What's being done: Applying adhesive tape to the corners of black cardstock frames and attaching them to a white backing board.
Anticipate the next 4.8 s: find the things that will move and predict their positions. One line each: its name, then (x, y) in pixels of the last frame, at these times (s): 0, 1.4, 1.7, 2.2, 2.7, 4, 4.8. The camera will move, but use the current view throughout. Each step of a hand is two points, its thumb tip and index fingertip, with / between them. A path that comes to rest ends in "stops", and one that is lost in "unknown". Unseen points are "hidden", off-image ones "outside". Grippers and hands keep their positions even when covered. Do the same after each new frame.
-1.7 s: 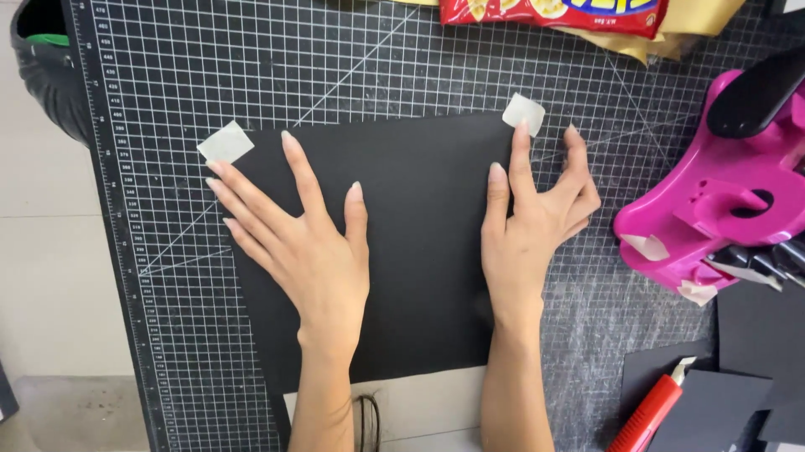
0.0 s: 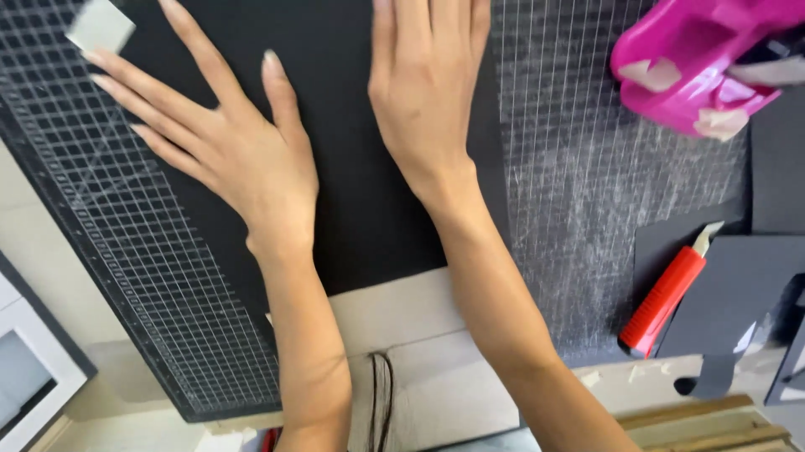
small piece of masking tape: (650, 74) (650, 74) (650, 74) (650, 74) (650, 74) (596, 22) outside
left hand: (268, 52)/(171, 18) outside outside outside (290, 56)/outside (266, 60)/outside (271, 43)/outside
right hand: outside outside outside outside (503, 28)/outside (552, 22)/(571, 30) outside

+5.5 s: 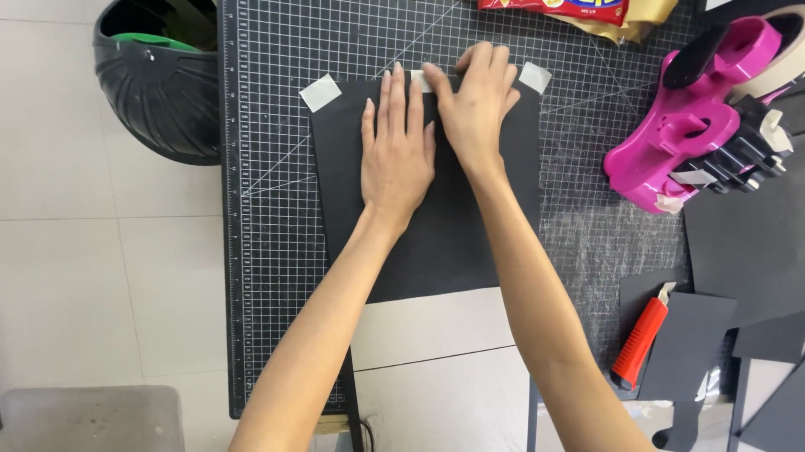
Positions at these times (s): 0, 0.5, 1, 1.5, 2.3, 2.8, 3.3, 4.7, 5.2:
black cardstock with pale backing panels: (435, 286) (435, 286) (435, 286) (435, 286) (426, 274) (437, 289) (431, 317) (427, 322) (439, 308)
small piece of masking tape: (423, 80) (428, 81) (430, 80) (430, 80) (428, 78) (449, 74) (468, 100) hidden (498, 128)
small piece of masking tape: (535, 78) (535, 78) (535, 78) (535, 78) (524, 70) (580, 62) (628, 85) (655, 98) (646, 98)
left hand: (430, 121)/(415, 77) (429, 121)/(419, 79) (436, 123)/(423, 76) (348, 135)/(354, 107) (330, 114)/(327, 111) (332, 133)/(338, 138) (319, 184)/(325, 194) (330, 199)/(335, 188) (342, 178)/(344, 179)
right hand: (430, 64)/(460, 72) (424, 64)/(463, 50) (525, 130)/(525, 111) (477, 113)/(474, 104) (436, 99)/(437, 81) (452, 72)/(450, 68) (460, 109)/(463, 107) (309, 155)/(304, 179) (608, 161)/(609, 136)

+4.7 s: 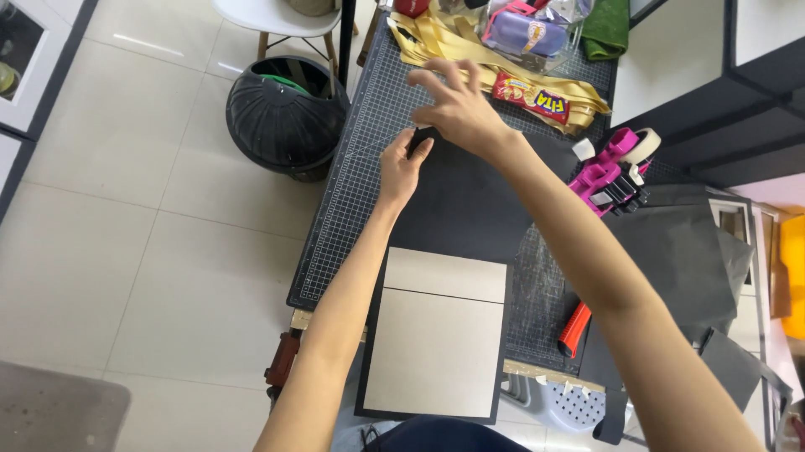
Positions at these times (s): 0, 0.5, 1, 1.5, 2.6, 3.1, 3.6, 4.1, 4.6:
black cardstock with pale backing panels: (449, 254) (457, 256) (465, 258) (473, 257) (484, 258) (482, 258) (483, 258) (484, 256) (454, 250)
small piece of masking tape: hidden (509, 140) (508, 144) (509, 144) (516, 147) (514, 145) (514, 145) (516, 144) (480, 121)
small piece of masking tape: (584, 149) (589, 156) (584, 160) (585, 158) (592, 161) (594, 161) (596, 161) (588, 163) (543, 138)
left hand: (432, 138)/(432, 138) (428, 143)/(428, 145) (428, 146)/(429, 153) (432, 149)/(426, 160) (442, 144)/(438, 158) (437, 149)/(436, 153) (438, 149)/(435, 153) (436, 146)/(433, 156) (421, 130)/(404, 116)
right hand: (428, 117)/(426, 123) (554, 128)/(553, 111) (592, 156)/(593, 152) (595, 155)/(613, 129) (595, 164)/(598, 153) (613, 159)/(613, 147) (602, 163)/(602, 156) (589, 162)/(592, 168) (540, 219)/(556, 205)

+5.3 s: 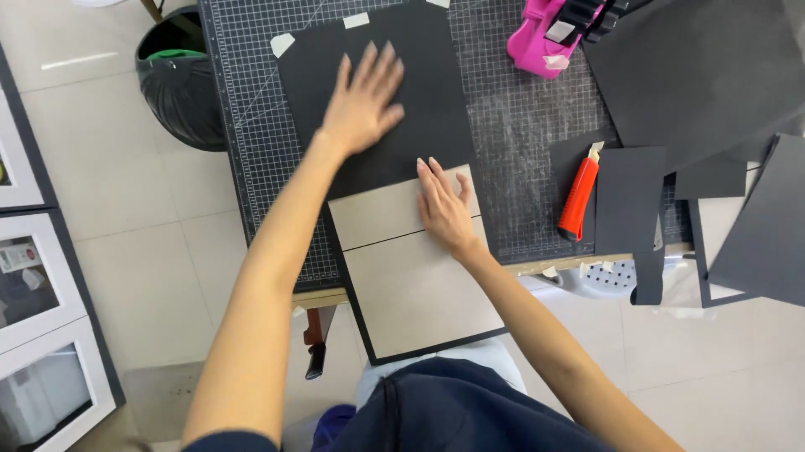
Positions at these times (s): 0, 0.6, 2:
left hand: (404, 109)/(402, 64) (411, 216)/(406, 182) (413, 216)/(407, 185)
right hand: (420, 195)/(417, 165) (436, 190)/(431, 162) (549, 277)/(550, 282)

